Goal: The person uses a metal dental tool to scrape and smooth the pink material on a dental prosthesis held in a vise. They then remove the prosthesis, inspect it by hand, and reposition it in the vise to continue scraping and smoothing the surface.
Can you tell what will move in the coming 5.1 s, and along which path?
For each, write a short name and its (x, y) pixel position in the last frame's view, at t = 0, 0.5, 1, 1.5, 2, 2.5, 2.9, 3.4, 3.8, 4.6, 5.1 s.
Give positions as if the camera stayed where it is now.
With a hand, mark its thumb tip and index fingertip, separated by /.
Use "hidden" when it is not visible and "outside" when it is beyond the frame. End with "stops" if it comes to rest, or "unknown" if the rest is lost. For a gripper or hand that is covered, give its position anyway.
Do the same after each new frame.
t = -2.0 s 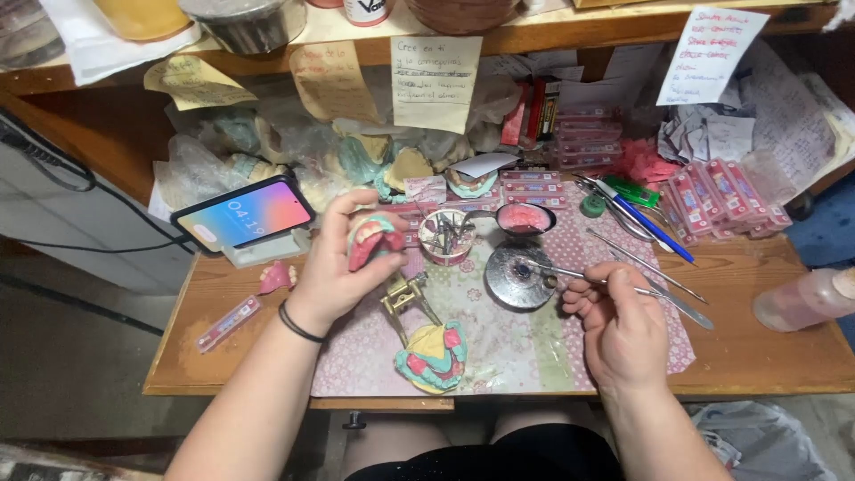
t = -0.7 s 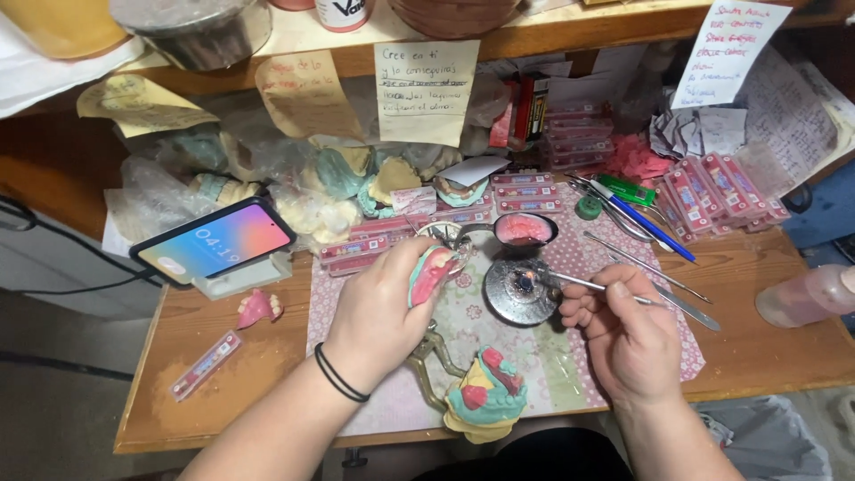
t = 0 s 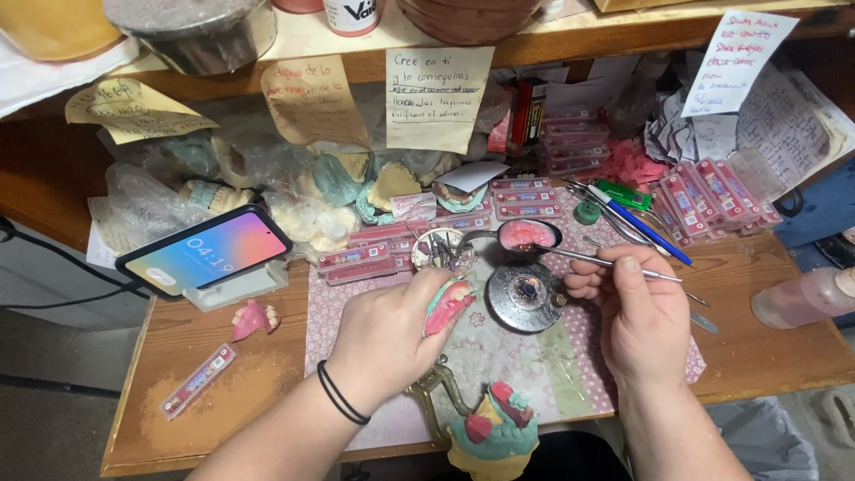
metal dental wax tool: (617, 267) (617, 262) (617, 265) (602, 285) (596, 296) (539, 338) (526, 347) (593, 313) stops
right hand: (625, 256)/(605, 256) (635, 253)/(609, 253) (629, 254)/(603, 255) (637, 277)/(609, 279) (632, 287)/(602, 289) (554, 351)/(536, 328) (544, 370)/(524, 345) (594, 313)/(593, 305) (602, 303)/(596, 302) stops

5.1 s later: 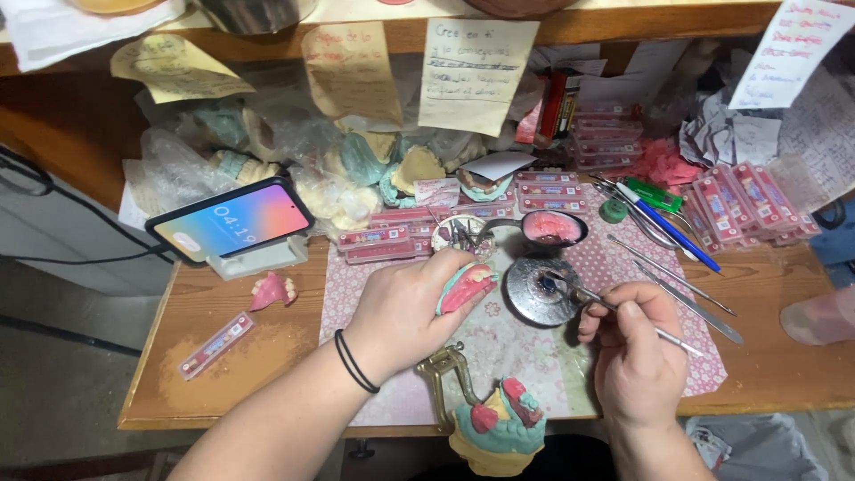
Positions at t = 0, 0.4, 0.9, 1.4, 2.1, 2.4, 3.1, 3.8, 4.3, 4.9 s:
metal dental wax tool: (623, 313) (541, 334) (536, 330) (537, 331) (538, 343) (545, 344) (558, 338) (552, 328) (639, 270) (650, 275)
right hand: (626, 305)/(614, 302) (552, 352)/(522, 326) (549, 348)/(523, 323) (549, 346)/(519, 320) (535, 356)/(504, 332) (545, 356)/(516, 336) (572, 346)/(542, 325) (547, 330)/(520, 304) (637, 266)/(625, 256) (651, 276)/(638, 266)

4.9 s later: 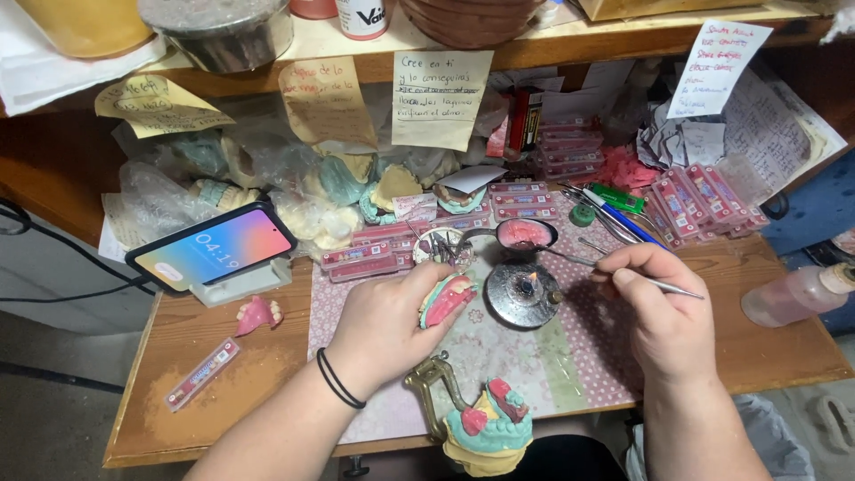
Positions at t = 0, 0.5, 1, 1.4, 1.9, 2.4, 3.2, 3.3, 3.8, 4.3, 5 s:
metal dental wax tool: (617, 271) (611, 305) (609, 309) (603, 312) stops
brass articulator with dental casts and pink wax denture: (460, 369) (447, 375) (350, 397) (275, 417) (239, 405) (239, 403) (250, 400) (256, 396) (300, 369) (367, 355) (381, 368)
left hand: (459, 306)/(449, 273) (431, 319)/(425, 282) (320, 353)/(298, 316) (237, 368)/(214, 333) (209, 365)/(188, 335) (212, 363)/(192, 331) (228, 363)/(207, 332) (237, 358)/(216, 326) (285, 327)/(298, 292) (373, 320)/(382, 279) (373, 347)/(397, 304)
right hand: (618, 272)/(605, 264) (622, 314)/(611, 308) (611, 313)/(609, 304) (447, 446)/(453, 347) outside/(340, 433) outside/(414, 467) (337, 348)/(334, 341) (346, 359)/(345, 347) (450, 348)/(446, 341) (458, 348)/(450, 338) (417, 366)/(406, 355)

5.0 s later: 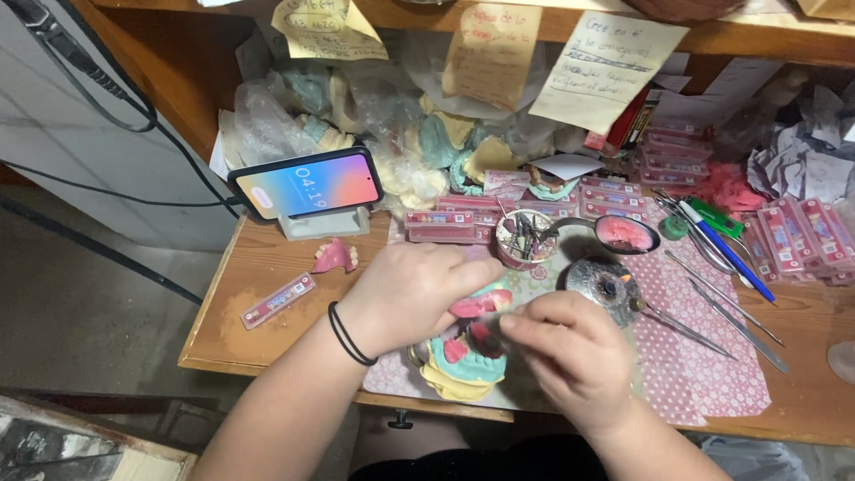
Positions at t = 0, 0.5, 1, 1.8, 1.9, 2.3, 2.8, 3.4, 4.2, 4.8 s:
brass articulator with dental casts and pink wax denture: (464, 329) (466, 334) (468, 333) (446, 330) (440, 335) (414, 341) (407, 348) stops
left hand: (456, 307)/(493, 270) (474, 303)/(498, 278) (476, 302)/(498, 280) (417, 304)/(462, 260) (410, 302)/(451, 265) (421, 312)/(426, 273) (360, 310)/(376, 289) (388, 351)/(390, 345) (398, 348)/(393, 347) (397, 347)/(391, 346)
right hand: (513, 333)/(507, 320) (495, 332)/(490, 326) (494, 339)/(492, 325) (479, 336)/(497, 264) (469, 336)/(475, 272) (439, 328)/(419, 291) (430, 332)/(409, 303) stops

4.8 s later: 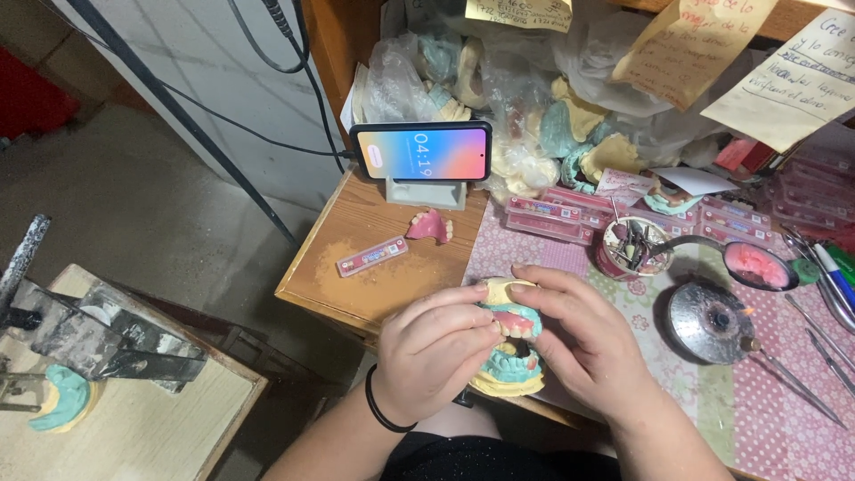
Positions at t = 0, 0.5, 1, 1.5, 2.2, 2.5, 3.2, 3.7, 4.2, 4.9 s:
left hand: (499, 335)/(496, 332) (495, 334)/(494, 328) (500, 430)/(493, 275) (514, 402)/(508, 281) (514, 392)/(511, 290) (519, 390)/(513, 294) (482, 341)/(511, 290) (491, 336)/(511, 295) stops
right hand: (532, 328)/(515, 293) (532, 329)/(515, 293) (533, 338)/(520, 293) (538, 393)/(530, 293) (526, 407)/(526, 310) (520, 405)/(522, 307) (524, 394)/(526, 308) stops

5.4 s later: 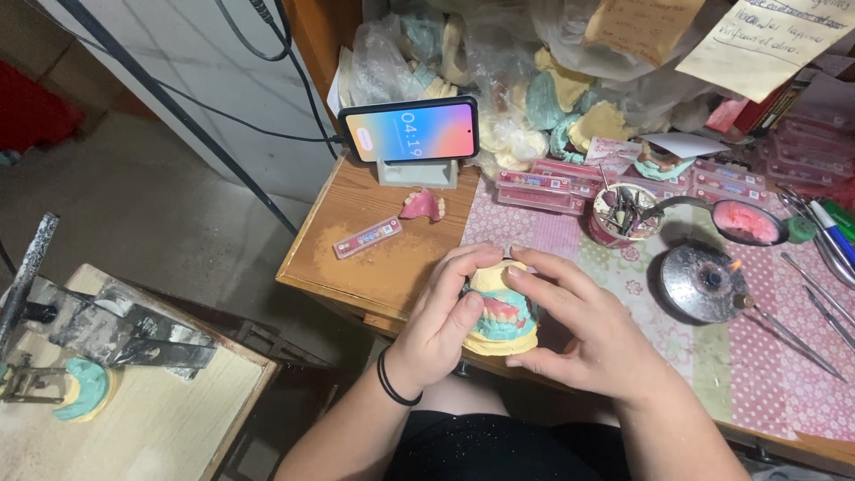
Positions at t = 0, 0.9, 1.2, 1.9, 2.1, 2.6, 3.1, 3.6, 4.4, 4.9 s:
left hand: (476, 294)/(496, 256) (512, 387)/(504, 260) (519, 355)/(506, 263) (517, 349)/(505, 266) (515, 355)/(506, 265) (484, 306)/(502, 264) (483, 307)/(501, 265) (487, 307)/(502, 265) (520, 394)/(503, 255) (525, 371)/(505, 258)

